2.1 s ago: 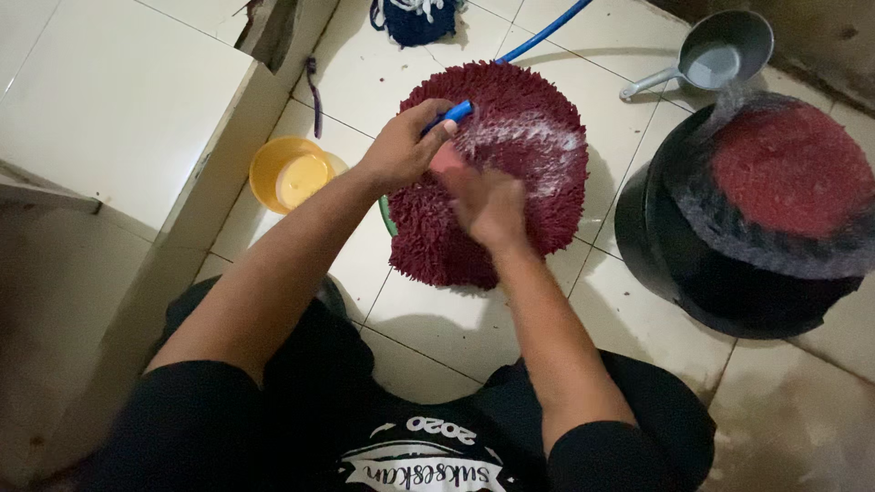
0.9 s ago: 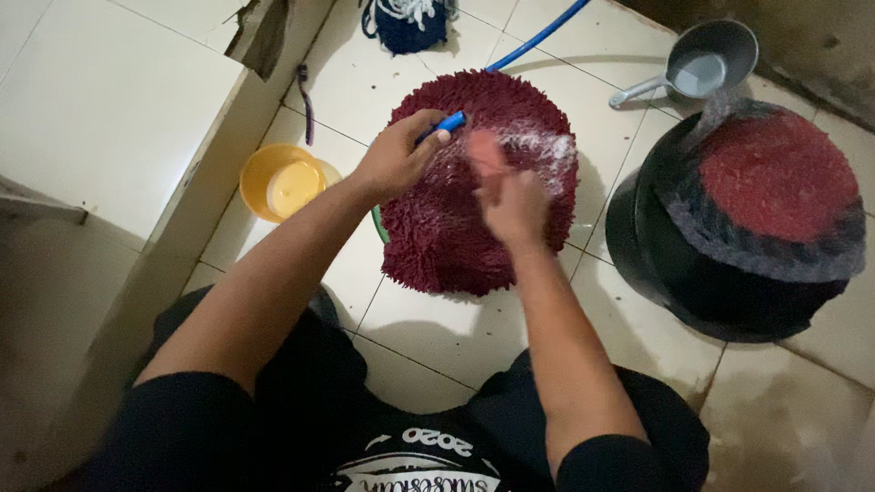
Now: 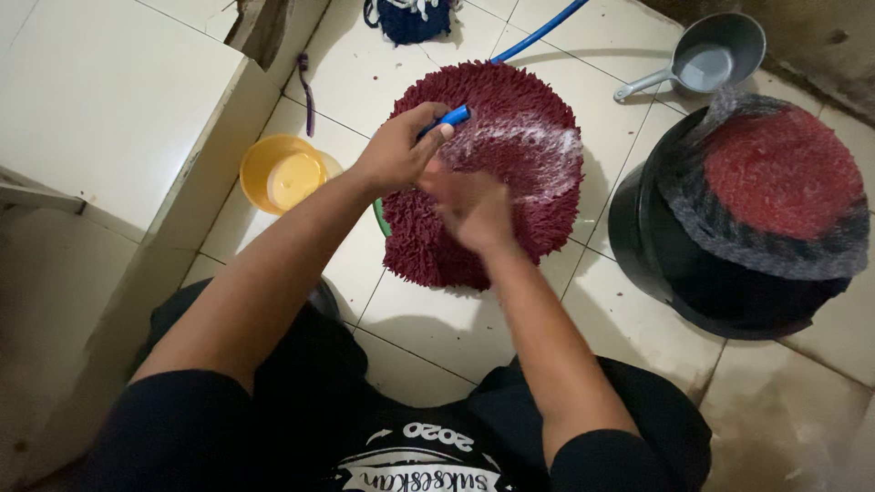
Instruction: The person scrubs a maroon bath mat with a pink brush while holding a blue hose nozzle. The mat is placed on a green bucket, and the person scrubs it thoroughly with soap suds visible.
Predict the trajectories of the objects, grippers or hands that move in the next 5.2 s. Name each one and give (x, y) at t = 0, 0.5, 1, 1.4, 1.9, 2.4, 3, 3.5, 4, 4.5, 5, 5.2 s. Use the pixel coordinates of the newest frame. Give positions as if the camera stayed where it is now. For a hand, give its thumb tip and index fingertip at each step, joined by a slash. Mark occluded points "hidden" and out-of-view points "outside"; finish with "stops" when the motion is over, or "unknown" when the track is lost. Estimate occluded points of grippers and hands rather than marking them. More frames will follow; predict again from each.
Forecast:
pink scrub brush: (439, 179) (556, 154) (414, 208) (576, 202) (439, 210) (440, 153) (449, 135) (429, 151) (534, 121) (430, 152) (432, 147) (423, 163)
blue hose: (453, 118) (449, 114) (449, 122) (456, 132) (438, 128) (402, 93) (414, 100) (418, 104) stops
left hand: (452, 129)/(448, 112) (449, 125)/(446, 112) (448, 133)/(444, 121) (456, 143)/(453, 127) (437, 138)/(435, 117) (399, 107)/(404, 104) (408, 116)/(411, 119) (413, 119)/(417, 119) (415, 124)/(420, 122) (413, 125)/(418, 123) (412, 119)/(415, 116) (415, 122)/(417, 116)
right hand: (439, 202)/(461, 191) (539, 175)/(575, 163) (430, 234)/(444, 226) (560, 220)/(596, 218) (444, 242)/(464, 203) (453, 192)/(469, 187) (446, 165)/(465, 140) (421, 161)/(422, 156) (517, 146)/(540, 124) (438, 155)/(441, 160) (435, 172)/(440, 172) (429, 166)/(426, 172)

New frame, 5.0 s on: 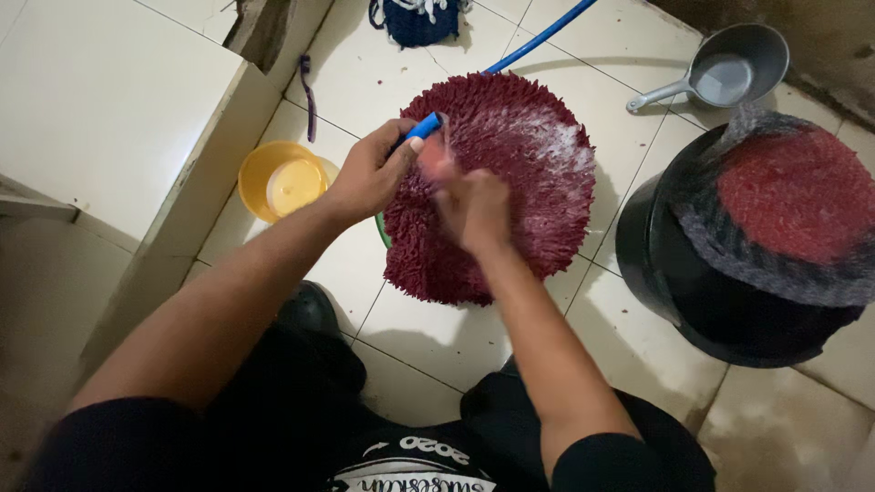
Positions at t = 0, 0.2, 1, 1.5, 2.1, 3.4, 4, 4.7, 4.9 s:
pink scrub brush: (437, 164) (428, 180) (425, 188) (474, 147) (554, 118) (445, 153) (434, 165) (423, 196) (439, 196)
right hand: (440, 190)/(445, 190) (434, 183)/(431, 189) (431, 189)/(428, 188) (478, 173)/(486, 164) (533, 139)/(564, 122) (457, 147)/(467, 182) (419, 161)/(438, 159) (441, 218)/(441, 203) (452, 231)/(437, 208)

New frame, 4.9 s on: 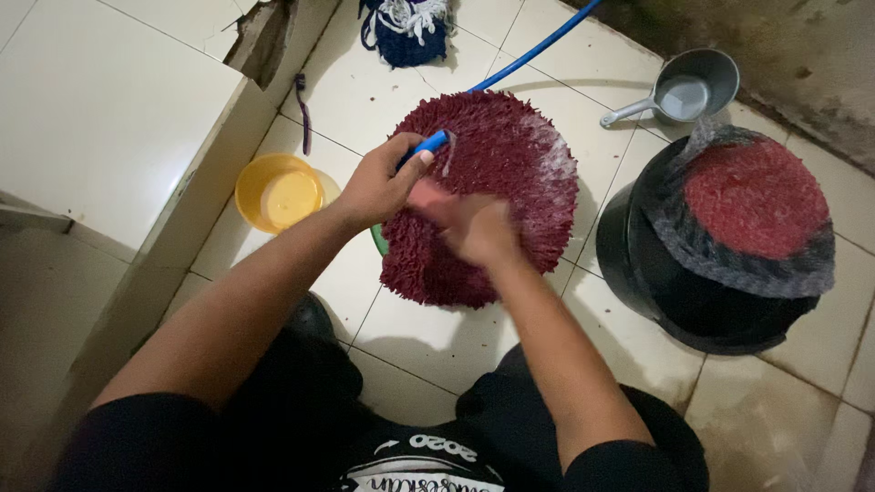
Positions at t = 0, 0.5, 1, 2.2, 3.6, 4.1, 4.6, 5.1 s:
pink scrub brush: (433, 201) (463, 227) (537, 207) (483, 199) (530, 234) (455, 254) (448, 245) (553, 207)
blue hose: (431, 144) (429, 143) (436, 167) (425, 174) (448, 222) (453, 225) (451, 213) (446, 208)
left hand: (431, 154)/(429, 148) (430, 155)/(424, 157) (438, 178)/(427, 181) (434, 181)/(407, 198) (453, 231)/(424, 229) (460, 235)/(432, 229) (456, 224)/(426, 219) (450, 216)/(422, 218)
right hand: (447, 233)/(431, 212) (473, 257)/(480, 232) (525, 231)/(547, 215) (485, 228)/(497, 224) (518, 266)/(550, 241) (442, 272)/(454, 248) (439, 259)/(450, 247) (534, 228)/(560, 220)

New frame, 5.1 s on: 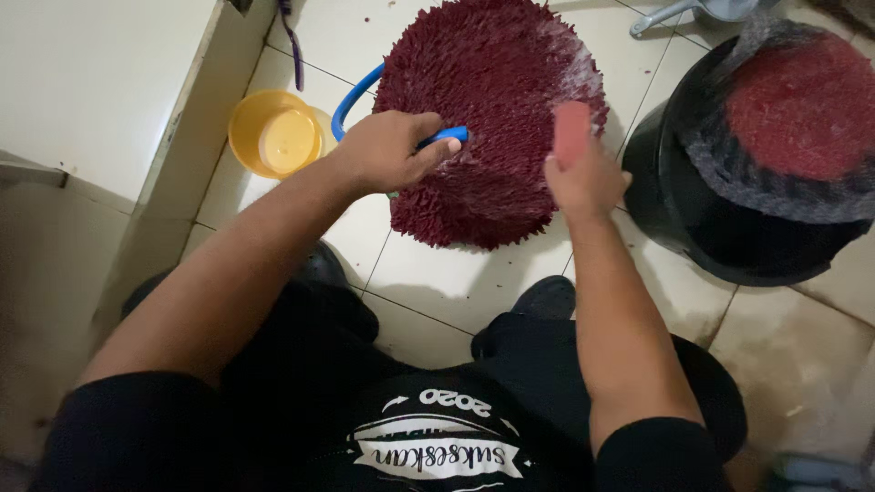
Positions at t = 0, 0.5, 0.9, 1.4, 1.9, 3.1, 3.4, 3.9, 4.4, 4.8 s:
pink scrub brush: (571, 134) (492, 147) (482, 136) (504, 132) (494, 135) (418, 163) (548, 111) (415, 165) (523, 119) (447, 136)
blue hose: (450, 135) (449, 129) (444, 115) (426, 133) (422, 125) (413, 106) (413, 104) (426, 104) (421, 98) (418, 99)
left hand: (454, 144)/(424, 150) (454, 140)/(423, 144) (450, 125)/(420, 130) (429, 146)/(416, 135) (427, 135)/(406, 130) (421, 117)/(390, 120) (418, 115)/(387, 126) (429, 115)/(398, 129) (425, 107)/(395, 120) (423, 108)/(394, 119)
right hand: (551, 159)/(580, 148) (490, 178)/(499, 166) (477, 171)/(493, 160) (494, 163)/(520, 147) (493, 176)/(513, 157) (418, 188)/(450, 159) (531, 140)/(564, 129) (420, 191)/(439, 161) (509, 149)/(535, 137) (451, 181)/(481, 174)

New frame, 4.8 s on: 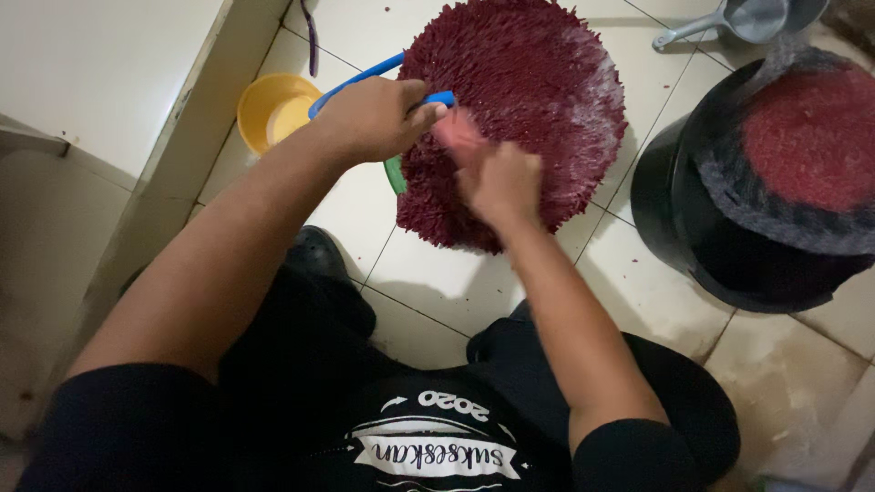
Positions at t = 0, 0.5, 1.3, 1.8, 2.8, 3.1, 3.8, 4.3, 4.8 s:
pink scrub brush: (461, 137) (439, 153) (450, 147) (446, 149) (555, 114) (557, 118) (618, 137) (588, 140) (561, 127)
blue hose: (437, 98) (442, 103) (444, 108) (447, 104) (443, 104) (445, 103) (452, 116) (427, 116) (399, 92)
left hand: (442, 108)/(411, 117) (448, 115)/(414, 120) (451, 118)/(417, 128) (454, 115)/(424, 118) (448, 116)/(417, 124) (450, 114)/(418, 123) (462, 128)/(429, 132) (430, 129)/(397, 114) (403, 103)/(382, 106)
right hand: (462, 182)/(492, 178) (440, 176)/(466, 148) (476, 149)/(473, 153) (445, 166)/(473, 147) (542, 145)/(570, 138) (547, 147)/(567, 141) (605, 156)/(622, 162) (590, 155)/(584, 164) (557, 147)/(574, 141)

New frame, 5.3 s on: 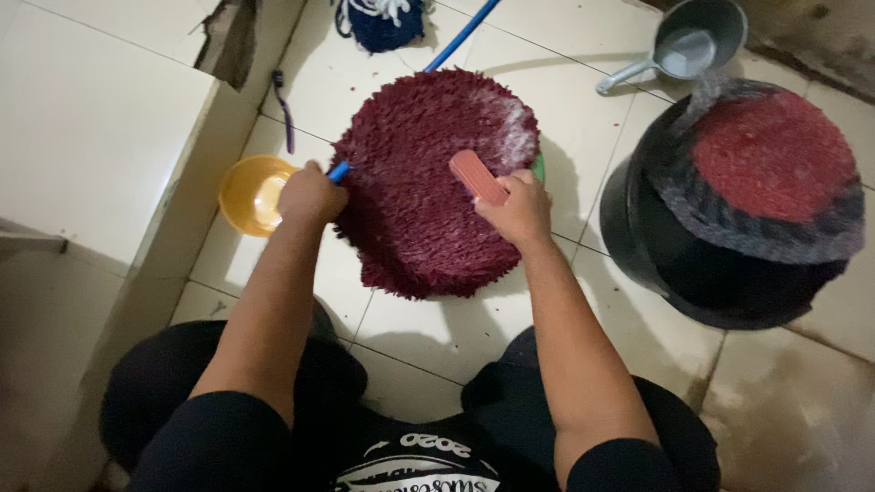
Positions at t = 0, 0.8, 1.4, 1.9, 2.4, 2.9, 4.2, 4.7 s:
pink scrub brush: (479, 179) (488, 183) (442, 182) (516, 157) (427, 202) (438, 206) (461, 189) (548, 174)
blue hose: (338, 172) (347, 129) (374, 154) (406, 171) (434, 147) (459, 160) (464, 155) (460, 153)
left hand: (337, 190)/(317, 176) (344, 144)/(329, 138) (385, 162)/(363, 156) (402, 180)/(389, 167) (425, 169)/(415, 166) (446, 174)/(440, 165) stops
right hand: (479, 205)/(499, 184) (491, 210)/(503, 193) (449, 211)/(462, 191) (507, 178)/(533, 155) (429, 225)/(434, 191) (440, 221)/(451, 205) (465, 209)/(481, 215) (540, 199)/(560, 178)

